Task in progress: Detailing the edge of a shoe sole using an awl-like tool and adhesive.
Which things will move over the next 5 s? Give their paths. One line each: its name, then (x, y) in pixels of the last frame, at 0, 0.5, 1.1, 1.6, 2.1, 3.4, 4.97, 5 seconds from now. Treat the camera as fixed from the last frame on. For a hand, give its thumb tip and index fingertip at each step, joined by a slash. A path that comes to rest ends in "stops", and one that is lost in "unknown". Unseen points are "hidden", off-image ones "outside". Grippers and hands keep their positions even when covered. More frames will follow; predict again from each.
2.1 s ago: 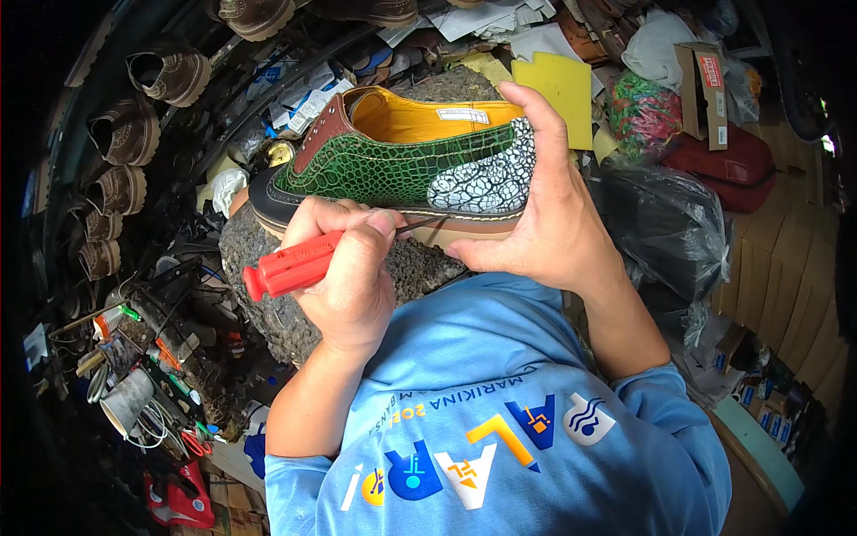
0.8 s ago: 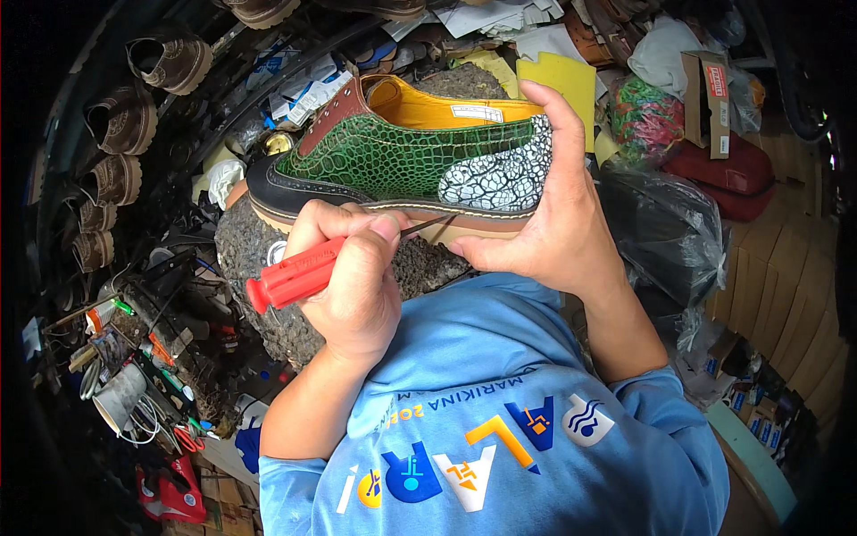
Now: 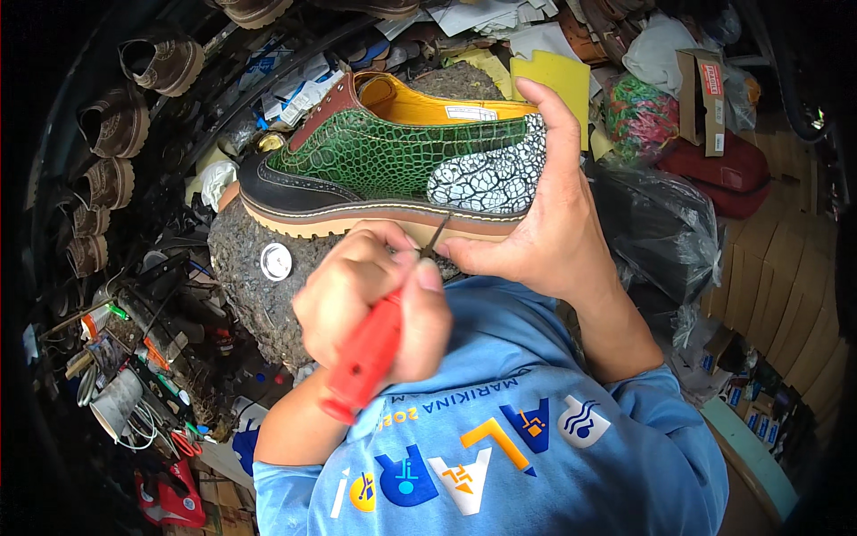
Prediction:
red-handled awl: (372, 346) (212, 353) (229, 319) (291, 266) (301, 265) (307, 270) (302, 250) (302, 250)
left hand: (425, 261)/(402, 271) (223, 300)/(228, 300) (241, 275)/(242, 281) (364, 217)/(351, 234) (377, 222)/(356, 233) (376, 225)/(363, 235) (374, 211)/(358, 220) (374, 211)/(358, 221)
right hand: (460, 234)/(525, 90) (472, 233)/(534, 82) (471, 224)/(525, 70) (469, 230)/(524, 80) (466, 231)/(520, 77) (466, 232)/(516, 81) (468, 228)/(522, 74) (468, 228)/(522, 75)

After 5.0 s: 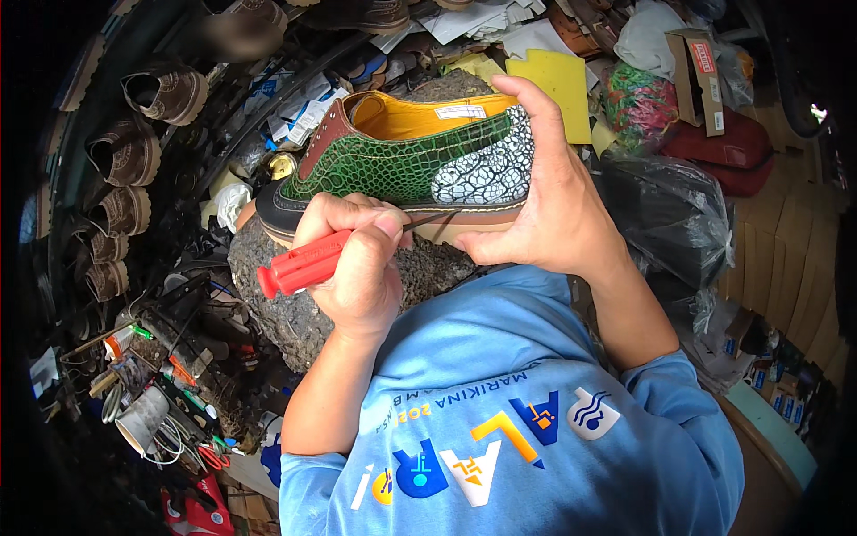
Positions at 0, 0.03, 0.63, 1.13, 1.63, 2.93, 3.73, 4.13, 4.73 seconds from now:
red-handled awl: (319, 260) (319, 260) (318, 262) (317, 263) (327, 281) (316, 257) (224, 351) (255, 320) (325, 259)
left hand: (382, 219)/(369, 229) (382, 220)/(369, 229) (381, 214)/(373, 234) (378, 214)/(369, 230) (397, 234)/(380, 246) (378, 211)/(367, 234) (237, 302)/(242, 306) (269, 284)/(272, 291) (380, 230)/(369, 236)
right hand: (474, 229)/(509, 77) (474, 229)/(508, 78) (473, 230)/(507, 80) (472, 231)/(504, 81) (475, 226)/(507, 76) (475, 234)/(511, 85) (491, 218)/(535, 91) (501, 221)/(542, 111) (476, 245)/(525, 117)

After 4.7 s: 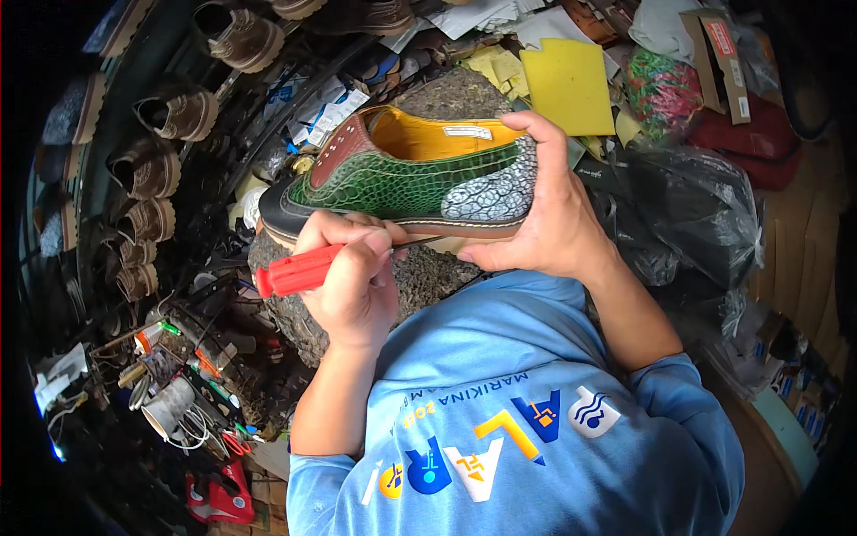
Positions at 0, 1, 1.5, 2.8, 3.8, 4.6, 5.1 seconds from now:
green, black and brown leather shoe: (402, 181) (414, 179) (413, 176) (406, 177) (410, 201) (404, 146) (400, 155)
red-handled awl: (313, 268) (337, 259) (336, 266) (331, 271) (242, 345) (260, 312) (238, 337)
left hand: (364, 239)/(355, 245) (387, 226)/(387, 234) (387, 229)/(380, 240) (378, 229)/(376, 235) (240, 306)/(251, 318) (274, 280)/(277, 290) (252, 297)/(257, 303)
right hand: (474, 247)/(516, 112) (476, 239)/(517, 111) (475, 240)/(516, 112) (471, 244)/(515, 114) (497, 247)/(531, 130) (497, 194)/(530, 88) (495, 208)/(530, 94)

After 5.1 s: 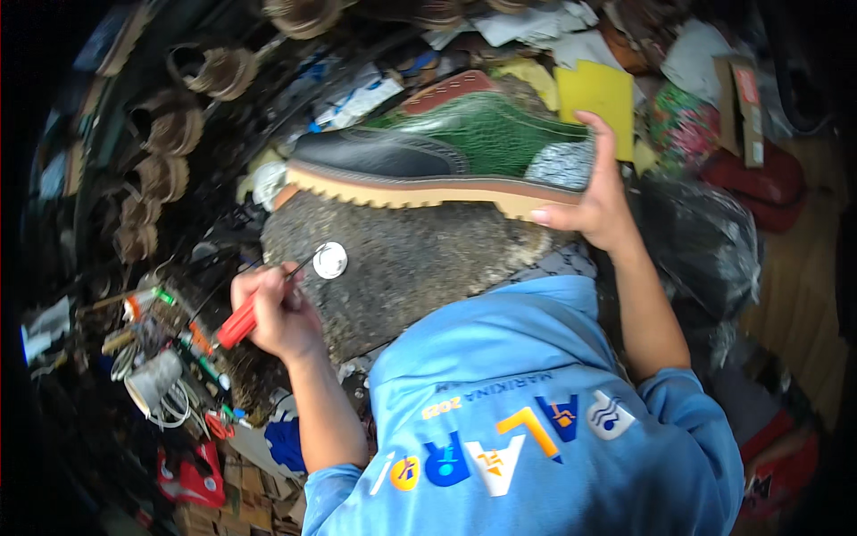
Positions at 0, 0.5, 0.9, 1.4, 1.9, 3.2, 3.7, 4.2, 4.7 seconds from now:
green, black and brown leather shoe: (449, 150) (466, 161) (479, 161) (480, 163) (480, 163) (480, 164) (479, 164) (479, 165) (465, 172)
red-handled awl: (248, 315) (417, 228) (431, 232) (435, 233) (440, 236) (431, 245) (438, 250) (443, 257) (443, 261)
left hand: (270, 273)/(274, 280) (481, 199)/(469, 206) (486, 203)/(472, 210) (494, 201)/(479, 211) (494, 203)/(482, 211) (487, 211)/(474, 218) (494, 215)/(479, 221) stops
right hand: (536, 216)/(579, 115) (522, 235)/(578, 124) stops

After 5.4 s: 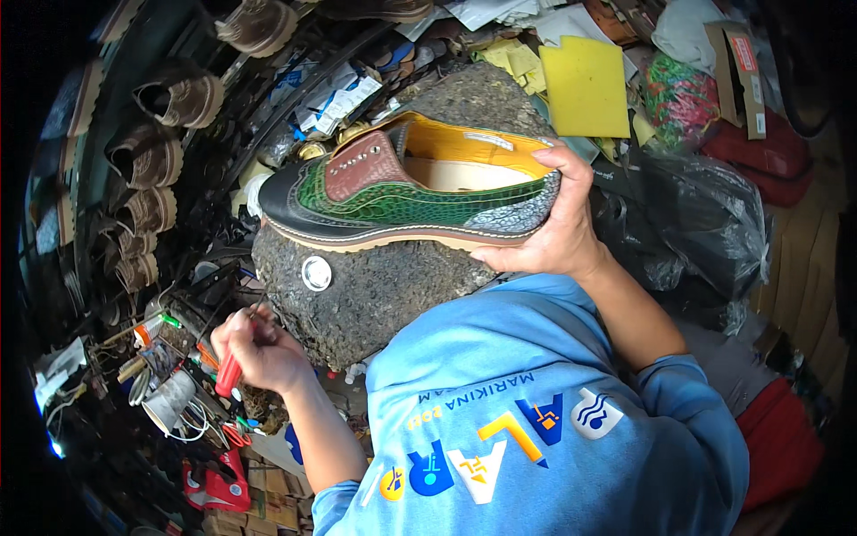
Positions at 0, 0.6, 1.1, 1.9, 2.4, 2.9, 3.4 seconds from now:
green, black and brown leather shoe: (412, 190) (408, 201) (409, 183) (417, 177) stops
red-handled awl: (233, 362) (275, 326) (281, 314) (379, 272) (380, 272) (385, 275) (474, 316)
left hand: (234, 319)/(242, 330) (285, 291)/(289, 301) (292, 282)/(295, 289) (435, 226)/(421, 243) (435, 224)/(423, 239) (440, 228)/(427, 243) (487, 273)/(492, 254)
right hand: (482, 245)/(544, 153) (503, 245)/(543, 174) (507, 229)/(553, 128) (493, 233)/(539, 124) stops

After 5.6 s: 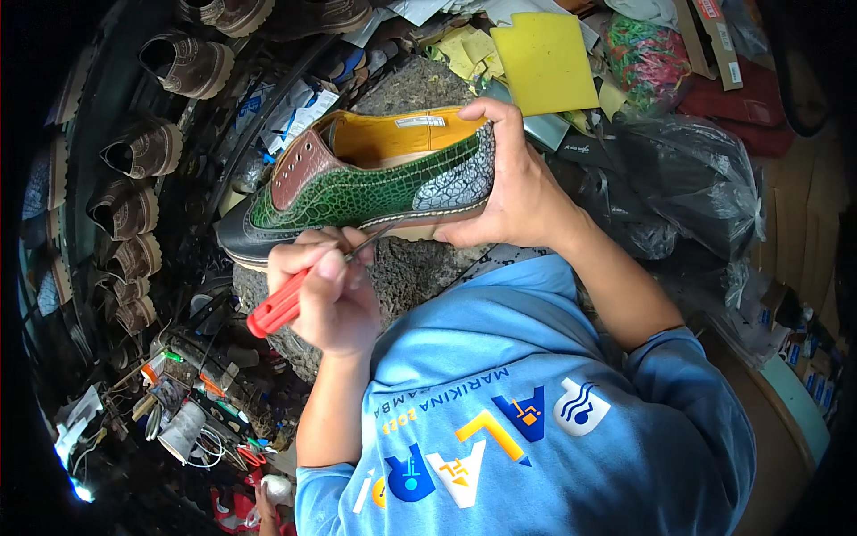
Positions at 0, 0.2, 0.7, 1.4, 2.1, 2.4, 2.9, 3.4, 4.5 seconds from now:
green, black and brown leather shoe: (359, 185) (361, 192) (344, 164) (198, 188) hidden hidden hidden hidden hidden
red-handled awl: (292, 297) (257, 351) (351, 349) (352, 353) (353, 357) (353, 357) (353, 357) (353, 357) (359, 334)
left hand: (323, 265)/(323, 255) (265, 354)/(276, 323) (344, 357)/(354, 336) (340, 332)/(303, 325) unknown
right hand: (446, 231)/(470, 106) (454, 231)/(478, 123) (442, 227)/(504, 141) (359, 263)/(457, 145) outside (596, 519)/(433, 507) outside/(444, 528) unknown

